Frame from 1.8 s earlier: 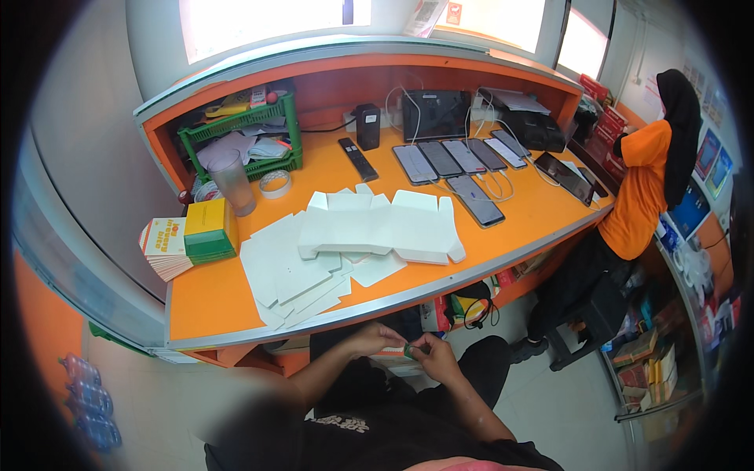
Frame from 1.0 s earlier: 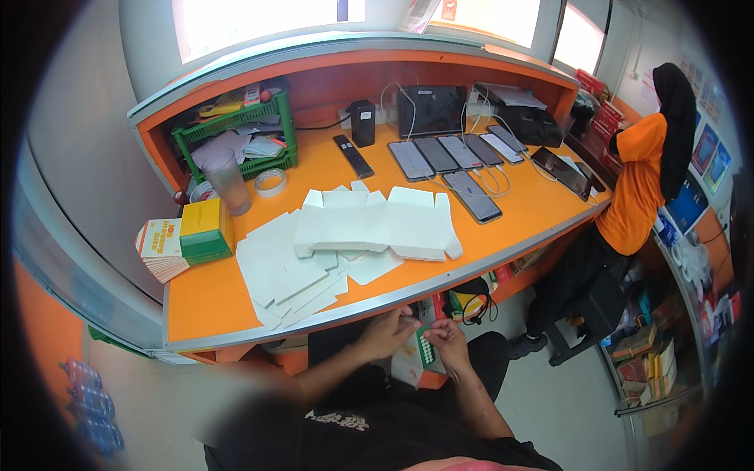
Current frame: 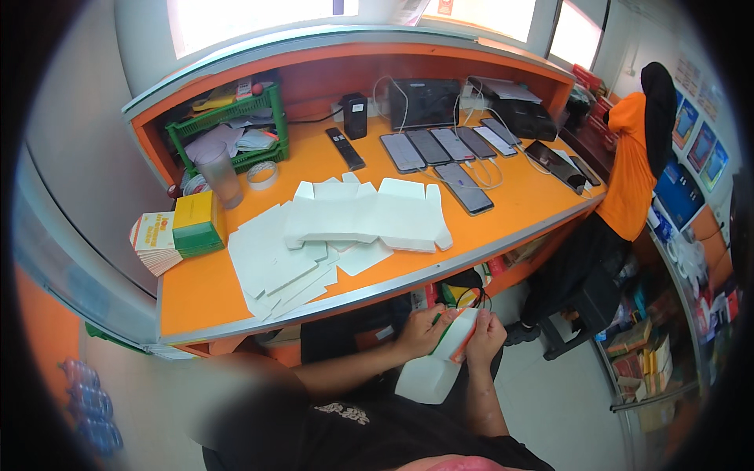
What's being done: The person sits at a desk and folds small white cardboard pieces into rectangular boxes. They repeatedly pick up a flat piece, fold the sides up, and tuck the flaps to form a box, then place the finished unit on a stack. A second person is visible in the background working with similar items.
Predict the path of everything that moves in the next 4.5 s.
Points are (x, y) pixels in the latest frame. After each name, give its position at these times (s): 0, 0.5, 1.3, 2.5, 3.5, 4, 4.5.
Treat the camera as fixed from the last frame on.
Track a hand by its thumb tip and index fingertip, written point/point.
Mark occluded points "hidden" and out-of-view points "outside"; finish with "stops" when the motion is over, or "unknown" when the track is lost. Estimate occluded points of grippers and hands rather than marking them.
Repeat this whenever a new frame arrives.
yellow, green and white cardboard box: (441, 354) (434, 352) (435, 352) (189, 203) (176, 236) (182, 228) (189, 228)
left hand: (454, 314)/(450, 318) (445, 310)/(443, 322) (427, 327)/(427, 332) (131, 184)/(144, 183) (143, 224)/(138, 210) (174, 233)/(178, 210) (163, 211)/(178, 213)
right hand: (483, 309)/(476, 325) (477, 311)/(470, 330) (492, 315)/(456, 316) (215, 231)/(209, 169) (181, 255)/(174, 206) (182, 252)/(178, 206) (186, 337)/(173, 328)

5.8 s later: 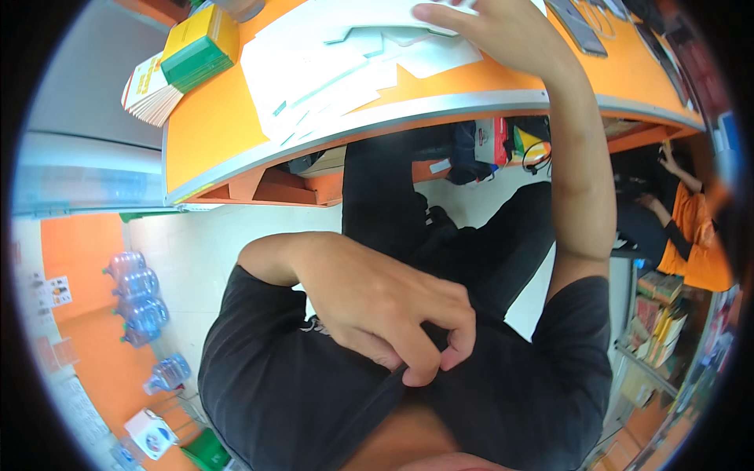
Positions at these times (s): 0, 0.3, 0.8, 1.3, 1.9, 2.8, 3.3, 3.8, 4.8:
yellow, green and white cardboard box: (412, 16) (423, 20) (413, 20) outside outside outside (614, 97) (492, 206) (459, 197)
left hand: (392, 379)/(396, 381) (372, 363)/(367, 375) (368, 315)/(367, 330) (363, 359)/(394, 381) (404, 355)/(405, 357) (357, 25)/outside (446, 89)/outside (477, 192)/(475, 189) (463, 173)/(452, 171)
right hand: (431, 7)/outside (401, 23)/(400, 17) outside unknown

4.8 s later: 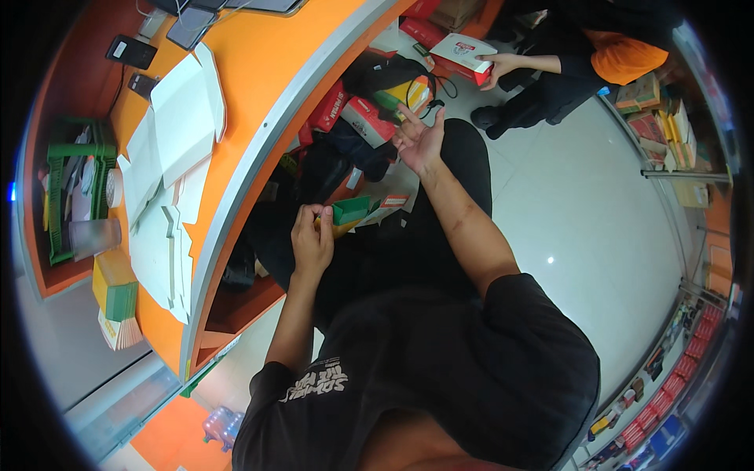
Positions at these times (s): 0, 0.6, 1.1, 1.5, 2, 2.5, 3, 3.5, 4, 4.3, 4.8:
yellow, green and white cardboard box: (359, 214) (363, 214) (339, 224) (341, 226) (333, 208) (336, 222) (329, 219) (324, 234) (325, 233) (340, 232) (319, 228)
left hand: (328, 208)/(322, 212) (327, 205)/(322, 212) (304, 191)/(306, 203) (314, 201)/(317, 211) (301, 198)/(302, 198) (310, 205)/(317, 198) (307, 201)/(313, 197) (321, 223)/(320, 212) (310, 205)/(316, 203) (309, 209)/(316, 209) (306, 203)/(310, 203)
right hand: (447, 107)/(398, 105) (355, 172)/(342, 162) (333, 204)/(334, 195) (330, 210)/(329, 202) (326, 201)/(327, 193) (321, 211)/(323, 204) (322, 205)/(322, 197) (322, 215)/(323, 206) (326, 212)/(330, 201) (384, 221)/(393, 201) (321, 215)/(320, 204)

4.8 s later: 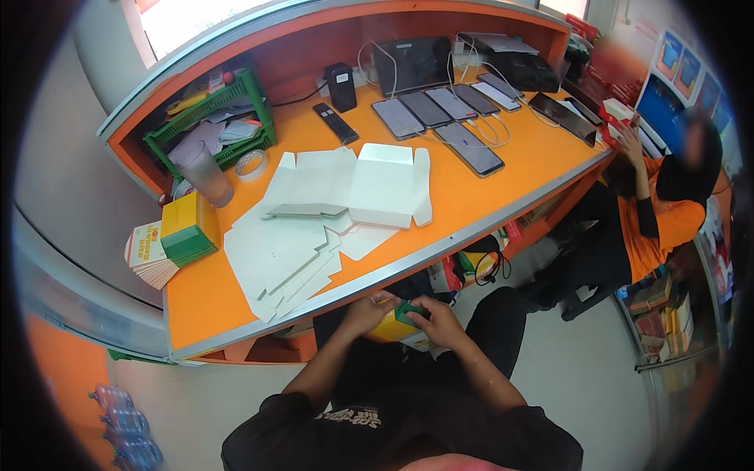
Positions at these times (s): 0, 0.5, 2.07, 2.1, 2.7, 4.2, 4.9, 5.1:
yellow, green and white cardboard box: (398, 323) (405, 310) (411, 323) (411, 324) (412, 360) (429, 367) (428, 344) (427, 332)
left hand: (399, 300)/(396, 302) (405, 293)/(404, 293) (406, 300)/(411, 304) (406, 304)/(412, 308) (420, 346)/(428, 350) (422, 362)/(418, 368) (427, 333)/(426, 334) (424, 321)/(422, 322)
right hand: (410, 313)/(411, 306) (415, 299)/(417, 292) (424, 310)/(423, 303) (424, 314)/(423, 307) (432, 354)/(431, 348) (431, 367)/(429, 361) (437, 344)/(438, 338) (435, 332)/(436, 327)

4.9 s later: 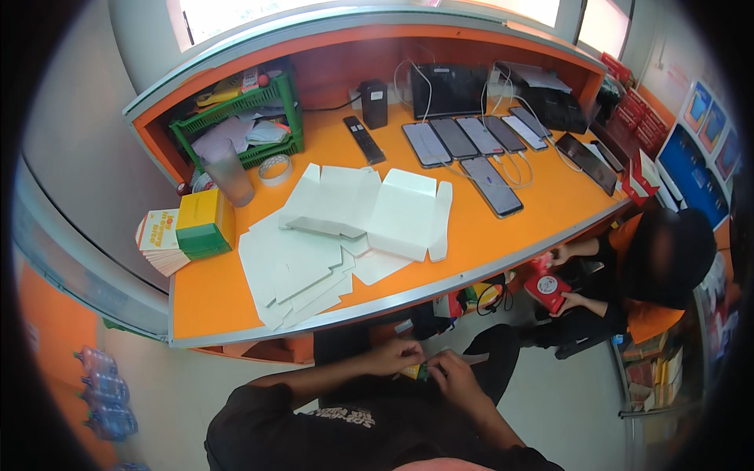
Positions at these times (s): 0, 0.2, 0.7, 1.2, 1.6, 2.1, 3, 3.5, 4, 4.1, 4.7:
yellow, green and white cardboard box: (422, 370) (422, 359) (420, 338) (421, 341) (422, 339) (417, 339) (405, 353) (393, 383) (417, 375) (418, 373) (426, 373)
left hand: (422, 359)/(421, 360) (421, 348)/(419, 348) (418, 323)/(415, 324) (422, 316)/(417, 319) (427, 319)/(426, 321) (422, 322)/(422, 324) (420, 329)/(418, 330) (405, 374)/(407, 378) (414, 382)/(414, 388) (417, 383)/(416, 390) (423, 385)/(419, 392)
right hand: (430, 372)/(433, 366) (430, 360)/(432, 355) (431, 335)/(435, 329) (438, 329)/(441, 324) (438, 329)/(440, 323) (434, 332)/(435, 324) (423, 339)/(426, 334) (414, 379)/(417, 374) (421, 383)/(420, 386) (423, 382)/(422, 387) (427, 385)/(425, 388)

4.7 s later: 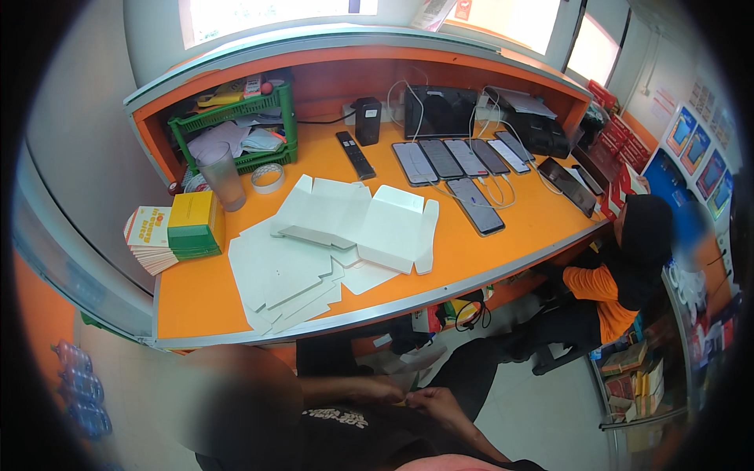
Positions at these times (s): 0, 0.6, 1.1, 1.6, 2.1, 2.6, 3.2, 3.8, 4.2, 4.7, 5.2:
yellow, green and white cardboard box: (408, 384) (413, 386) (411, 350) (435, 362) (421, 357) (422, 343) (422, 346) (424, 345) (423, 344) (423, 338) (413, 335)
left hand: (405, 395)/(400, 402) (411, 389)/(410, 385) (387, 364)/(392, 353) (429, 364)/(431, 359) (433, 322)/(436, 329) (426, 317)/(428, 314) (429, 331)/(429, 324) (433, 330)/(432, 321) (430, 331)/(429, 323) (426, 330)/(425, 321) (415, 319)/(413, 314)
right hand: (409, 395)/(407, 399) (423, 381)/(424, 366) (442, 345)/(437, 335) (442, 353)/(441, 347) (431, 341)/(448, 334) (437, 329)/(440, 326) (438, 327)/(439, 322) (440, 327)/(440, 319) (437, 330)/(437, 321) (436, 330)/(435, 325) (415, 338)/(424, 325)

